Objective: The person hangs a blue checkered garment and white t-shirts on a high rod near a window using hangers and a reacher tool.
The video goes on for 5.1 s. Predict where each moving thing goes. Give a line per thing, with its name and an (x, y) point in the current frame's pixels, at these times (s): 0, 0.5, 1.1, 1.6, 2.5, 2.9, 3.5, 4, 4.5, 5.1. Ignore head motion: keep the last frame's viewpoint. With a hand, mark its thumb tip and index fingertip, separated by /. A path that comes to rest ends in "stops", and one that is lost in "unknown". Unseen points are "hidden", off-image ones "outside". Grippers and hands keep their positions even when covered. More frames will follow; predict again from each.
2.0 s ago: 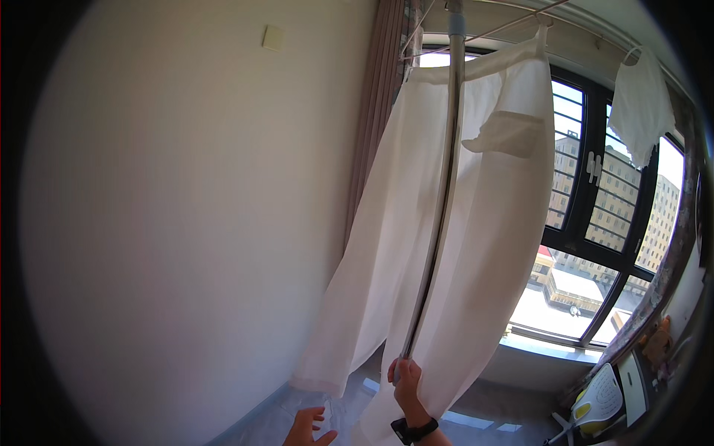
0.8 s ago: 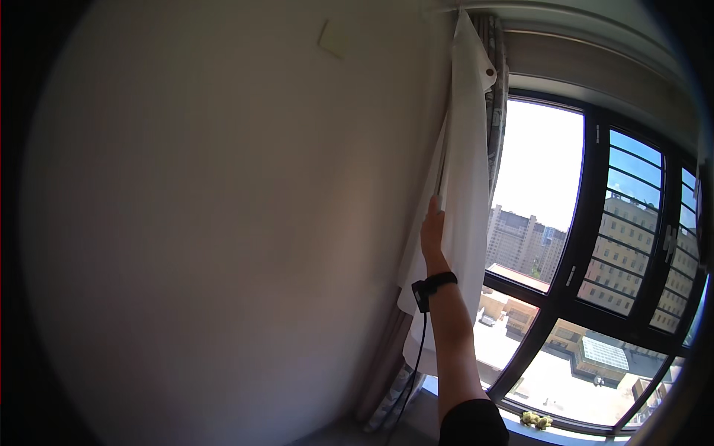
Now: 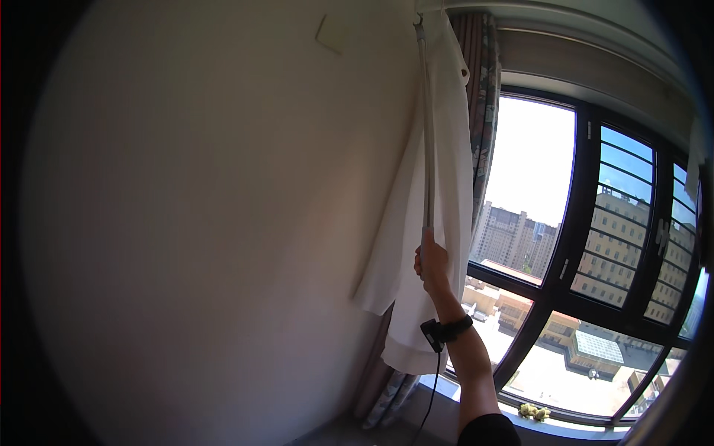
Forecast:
metal reacher pole: (430, 145) (507, 226) hidden hidden hidden hidden hidden hidden hidden hidden
right hand: (431, 230)/(421, 255) (416, 409)/(415, 417) unknown

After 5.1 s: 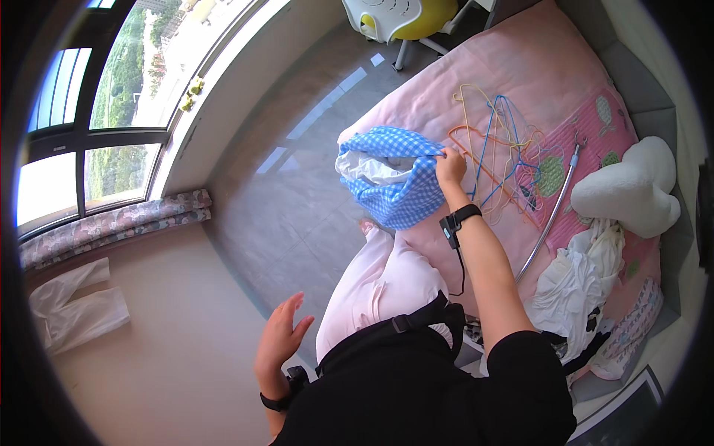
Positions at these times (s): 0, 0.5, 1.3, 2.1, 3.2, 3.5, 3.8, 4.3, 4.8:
blue checkered pants: (396, 178) (474, 188) (326, 294) (269, 276) (229, 267) (218, 272) (216, 258) (228, 234) (261, 233)
left hand: (309, 319)/(299, 296) (329, 275)/(323, 255) (301, 266)/(328, 259) (258, 322)/(253, 301) (176, 285)/(176, 288) (187, 318)/(185, 324) (158, 302)/(161, 302) (176, 279)/(163, 256) (185, 271)/(173, 258)
right hand: (435, 156)/(439, 153) (582, 192)/(582, 187) (268, 389)/(262, 388) (253, 303)/(247, 276) (293, 321)/(290, 311) (230, 249)/(225, 241) (226, 203)/(224, 203) (202, 238)/(204, 235) outside/(301, 439)

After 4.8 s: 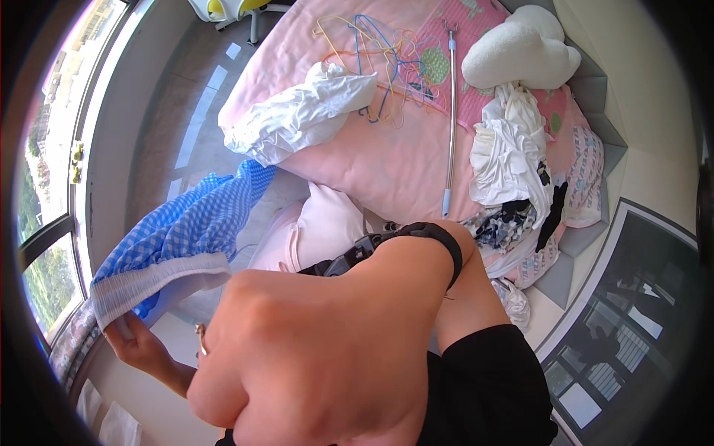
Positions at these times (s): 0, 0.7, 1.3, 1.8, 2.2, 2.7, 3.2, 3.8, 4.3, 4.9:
blue checkered pants: (184, 240) (224, 204) (233, 182) (223, 174) (204, 192) (164, 236) (138, 285) (150, 276) (154, 293) (141, 305)
blue hanger: (377, 61) (377, 61) (381, 63) (433, 53) (426, 129) (359, 59) (146, 221) (127, 206) (114, 177) (79, 218)
yellow hanger: (348, 50) (348, 50) (348, 50) (402, 53) (397, 69) stops
left hand: (125, 311)/(107, 303) (149, 292)/(129, 270) (169, 268)/(151, 244) (167, 260)/(150, 227) (156, 270)/(144, 240) (150, 282)/(137, 257) (115, 291)/(109, 275) (103, 279)/(100, 266) (109, 301)/(94, 289) (92, 294)/(82, 285)
right hand: outside/(339, 419) (363, 86)/(364, 93) (400, 67)/(394, 74) (427, 68)/(433, 57) (442, 97)/(443, 100) (427, 63)/(423, 89) (174, 192)/(211, 200) (123, 215)/(137, 201) (93, 211)/(102, 198) (63, 263)/(70, 253)

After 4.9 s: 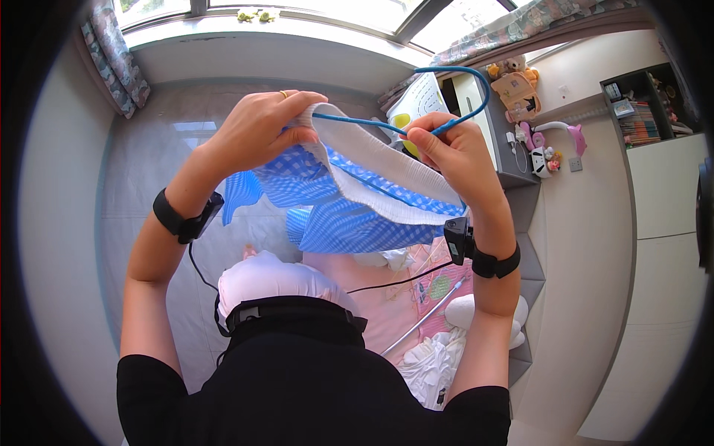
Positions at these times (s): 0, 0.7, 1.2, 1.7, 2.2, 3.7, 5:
metal reacher pole: (422, 321) (422, 321) (422, 321) (422, 321) (415, 312) (314, 172) (99, 85)
blue checkered pants: (351, 201) (328, 178) (411, 220) (434, 276) (401, 267) (47, 265) hidden
blue hanger: (396, 129) (311, 105) (372, 158) (359, 241) (356, 245) (61, 163) hidden
left hand: (307, 116)/(313, 100) (233, 89)/(234, 86) (292, 125)/(295, 114) (348, 228)/(349, 231) (352, 236)/(351, 238) (47, 174)/(51, 170) unknown
right hand: (414, 133)/(408, 137) (426, 206)/(423, 202) (426, 227)/(436, 222) (419, 279)/(429, 272) (373, 346)/(377, 349) (275, 269)/(281, 283) (136, 185)/(143, 189)

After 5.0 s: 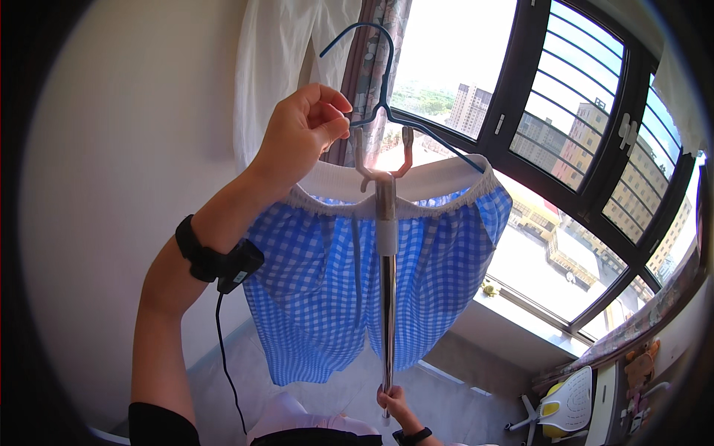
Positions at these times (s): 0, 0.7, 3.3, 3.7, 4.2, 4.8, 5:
metal reacher pole: (388, 284) (378, 272) outside (363, 68) (532, 267) outside outside
blue checkered pants: (363, 273) (327, 238) (429, 45) hidden hidden hidden hidden
blue hanger: (383, 111) (386, 82) outside hidden hidden hidden hidden
left hand: (345, 120)/(347, 109) (304, 73)/(309, 64) (197, 318)/(185, 312) (210, 308)/(203, 299) (264, 289)/(267, 277) (322, 412)/(332, 404) (347, 439)/(359, 434)
right hand: (376, 394)/(377, 399) (333, 376)/(338, 388) (392, 73)/(395, 88) (328, 210)/(331, 217) (359, 338)/(355, 347) outside outside

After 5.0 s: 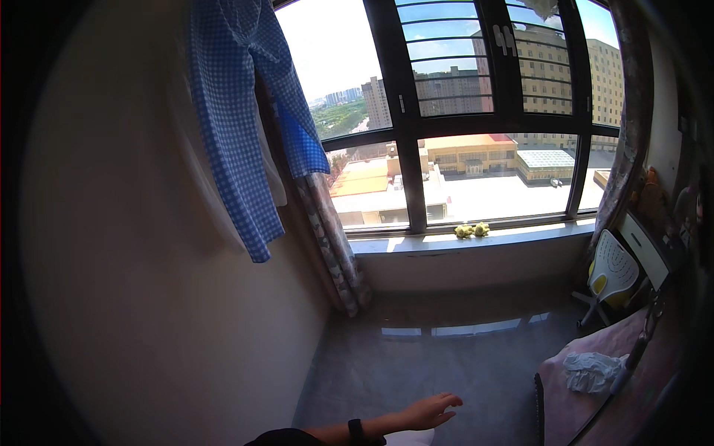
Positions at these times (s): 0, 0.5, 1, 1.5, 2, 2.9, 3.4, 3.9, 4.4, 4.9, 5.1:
metal reacher pole: (625, 374) (616, 404) (630, 411) (637, 413) (625, 424) hidden hidden hidden hidden hidden hidden
yellow hanger: hidden hidden hidden (627, 386) (627, 386) (626, 368) (627, 390) (623, 385) (632, 383) (629, 385) (638, 380)
white t-shirt: (594, 372) (594, 372) (594, 372) (605, 377) (594, 384) (629, 360) (629, 361) (639, 361) (622, 364) (612, 364) (604, 359)
left hand: (453, 414)/(459, 405) (547, 377)/(554, 371) (605, 369)/(608, 368) (602, 380)/(599, 379) (599, 384)/(591, 379) (638, 346)/(633, 350) (637, 339)/(633, 344) (650, 350)/(642, 352) (634, 339)/(630, 343) (632, 322)/(624, 323) (633, 310)/(624, 306)

